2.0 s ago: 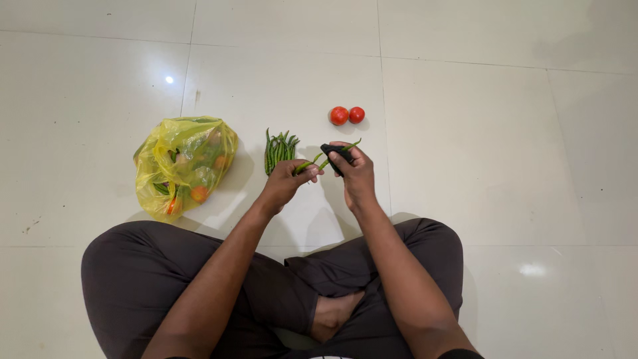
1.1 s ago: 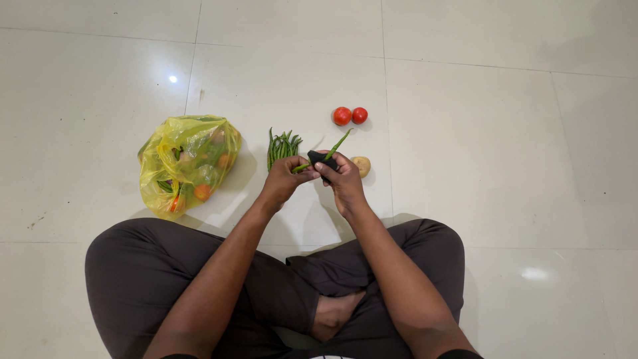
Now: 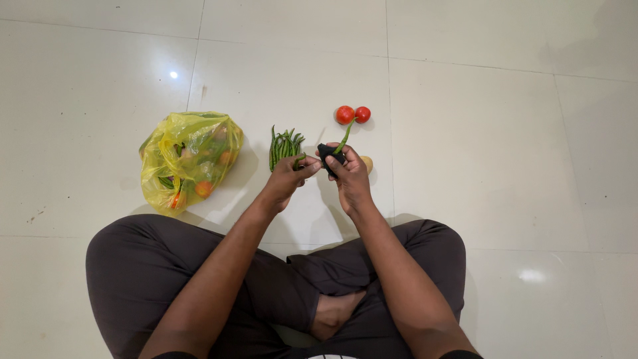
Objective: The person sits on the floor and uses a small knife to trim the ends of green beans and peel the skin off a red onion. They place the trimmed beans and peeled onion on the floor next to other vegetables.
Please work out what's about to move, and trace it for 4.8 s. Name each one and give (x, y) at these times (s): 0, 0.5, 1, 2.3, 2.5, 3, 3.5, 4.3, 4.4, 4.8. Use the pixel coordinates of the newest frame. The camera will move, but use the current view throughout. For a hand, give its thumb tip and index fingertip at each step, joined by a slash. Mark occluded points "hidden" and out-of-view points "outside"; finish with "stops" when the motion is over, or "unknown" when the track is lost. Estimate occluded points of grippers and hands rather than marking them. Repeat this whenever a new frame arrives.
small black cloth: (330, 157) (345, 149) (345, 151) (352, 144) (367, 142) (327, 164) (320, 181) (315, 177) (312, 174) (309, 176)
green chili: (341, 145) (344, 150) (346, 153) (325, 156) (279, 146) hidden hidden hidden hidden hidden
long curved green chili: (299, 160) (306, 159) (301, 157) (293, 164) (264, 148) (277, 152) (307, 165) (299, 167) (296, 163) (292, 166)
left hand: (318, 165)/(319, 169) (320, 167)/(318, 168) (320, 171)/(316, 167) (314, 172)/(312, 169) (281, 156)/(275, 160) (289, 150)/(302, 149) (312, 267)/(311, 246) outside outside (347, 348)/(393, 343)
right hand: (327, 157)/(329, 146) (344, 150)/(345, 140) (342, 152)/(345, 142) (352, 145)/(353, 136) (366, 141)/(368, 134) (325, 167)/(318, 156) (306, 180)/(308, 180) (300, 179)/(303, 174) (297, 178)/(300, 173) (294, 178)/(294, 175)

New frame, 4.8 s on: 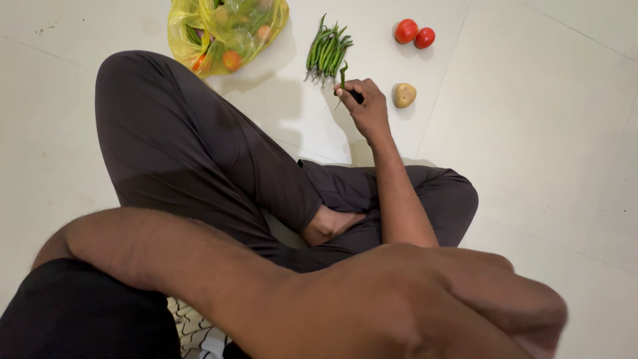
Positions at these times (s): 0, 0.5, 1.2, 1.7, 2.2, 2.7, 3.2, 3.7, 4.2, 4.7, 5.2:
small black cloth: (356, 96) (355, 96) (358, 98) (355, 98) (351, 96) (362, 100) (378, 75) (393, 69) (375, 66) (384, 80) (383, 78)
long curved green chili: (342, 77) (342, 77) (345, 80) (342, 79) (339, 76) (350, 86) (401, 58) (393, 65) (388, 51) (388, 49) (391, 53)
left hand: (399, 262)/(443, 274) (345, 185)/(369, 166) (347, 232)/(339, 182) (429, 264)/(509, 237) outside/(463, 321) (334, 302)/(388, 280) (361, 80)/(358, 80) (359, 73)/(363, 73) (358, 74)/(359, 72) (361, 76)/(361, 70) (363, 77)/(362, 72)
right hand: (339, 91)/(339, 89) (339, 94)/(339, 91) (342, 91)/(342, 87) (339, 96)/(338, 91) (336, 94)/(337, 91) (348, 97)/(349, 93) (385, 67)/(375, 64) (389, 74)/(392, 54) (382, 76)/(384, 60) (392, 75)/(390, 67) (396, 73)/(389, 65)

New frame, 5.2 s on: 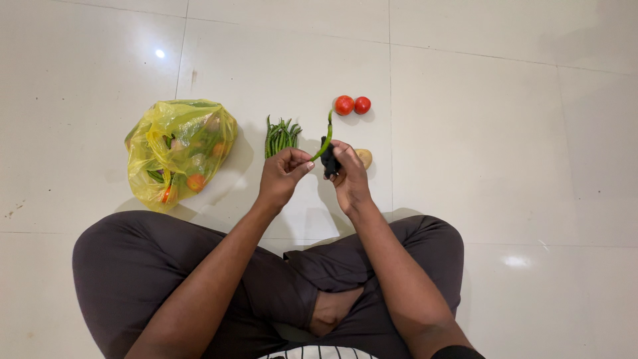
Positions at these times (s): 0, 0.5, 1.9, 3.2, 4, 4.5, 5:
small black cloth: (330, 159) (313, 150) (330, 148) (312, 157) (315, 156) (310, 157) (332, 153)
long curved green chili: (328, 138) (327, 136) (335, 149) (332, 154) (328, 151) (332, 155) (266, 138)
left hand: (311, 165)/(309, 161) (309, 163)/(306, 160) (308, 167)/(307, 167) (308, 170)/(312, 174) (313, 176)/(300, 175) (310, 175)/(294, 175) (263, 155)/(253, 156)
right hand: (339, 152)/(331, 145) (325, 168)/(314, 136) (333, 148)/(330, 141) (313, 162)/(309, 154) (312, 161)/(310, 152) (311, 162)/(309, 152) (332, 161)/(330, 151)

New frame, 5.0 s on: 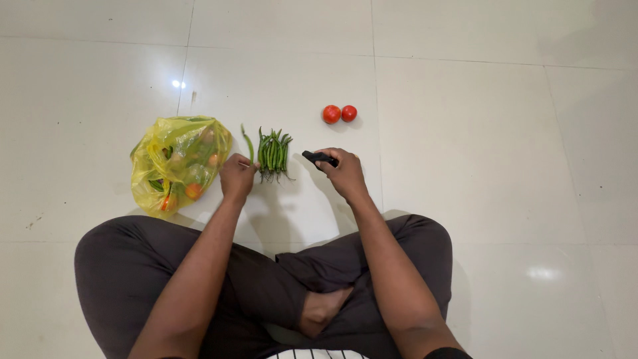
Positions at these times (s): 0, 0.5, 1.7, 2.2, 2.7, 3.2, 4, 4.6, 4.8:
small black cloth: (318, 158) (319, 159) (329, 152) (324, 156) (320, 159) (312, 167) (306, 167) stops
long curved green chili: (249, 145) (253, 153) (260, 157) (258, 156) (255, 152) stops
left hand: (258, 164)/(249, 166) (257, 169)/(248, 159) (256, 171)/(255, 164) (256, 166)/(256, 158) (258, 172)/(246, 152) (161, 139)/(163, 139) (196, 141)/(198, 135) (201, 143)/(198, 135) (185, 142)/(182, 136)
right hand: (318, 165)/(317, 156) (318, 164)/(317, 155) (329, 156)/(327, 149) (324, 159)/(321, 152) (320, 163)/(319, 157) (314, 171)/(311, 160) (307, 171)/(304, 161) stops

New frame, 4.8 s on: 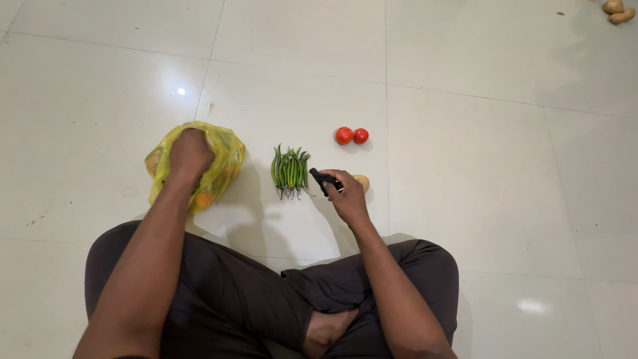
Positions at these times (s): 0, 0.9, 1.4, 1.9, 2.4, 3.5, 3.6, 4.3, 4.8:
left hand: (206, 150)/(204, 144) (310, 183)/(310, 170) (312, 189)/(315, 171) (315, 191)/(317, 176) (310, 180)/(312, 167) (310, 185)/(310, 169) (311, 187)/(311, 169) stops
right hand: (326, 185)/(321, 174) (323, 190)/(314, 172) (337, 183)/(331, 165) (336, 183)/(325, 168) (332, 186)/(321, 170) (328, 186)/(314, 173) (334, 185)/(320, 167) (335, 181)/(325, 168) (332, 185)/(319, 175)

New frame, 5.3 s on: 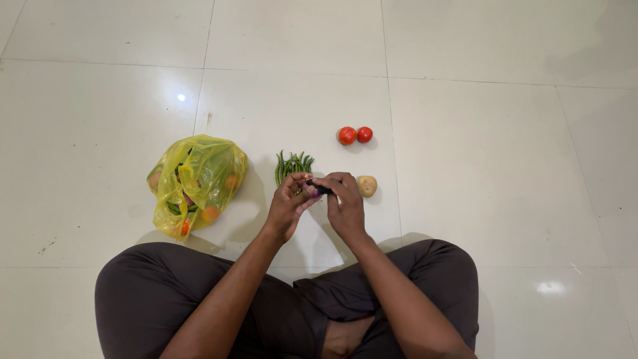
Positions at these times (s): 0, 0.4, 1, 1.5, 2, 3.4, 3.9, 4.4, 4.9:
small black cloth: (321, 187) (390, 149) (312, 180) (320, 180) (320, 180) (320, 187) (321, 185) (347, 165) (321, 176)
left hand: (313, 189)/(309, 177) (301, 183)/(301, 178) (300, 184)/(302, 176) (308, 190)/(307, 173) stops
right hand: (332, 193)/(318, 181) (391, 157)/(396, 143) (327, 190)/(312, 174) (333, 186)/(319, 173) (331, 185)/(319, 172) (331, 192)/(316, 183) (333, 188)/(322, 177) (358, 176)/(352, 161) (331, 186)/(319, 169)

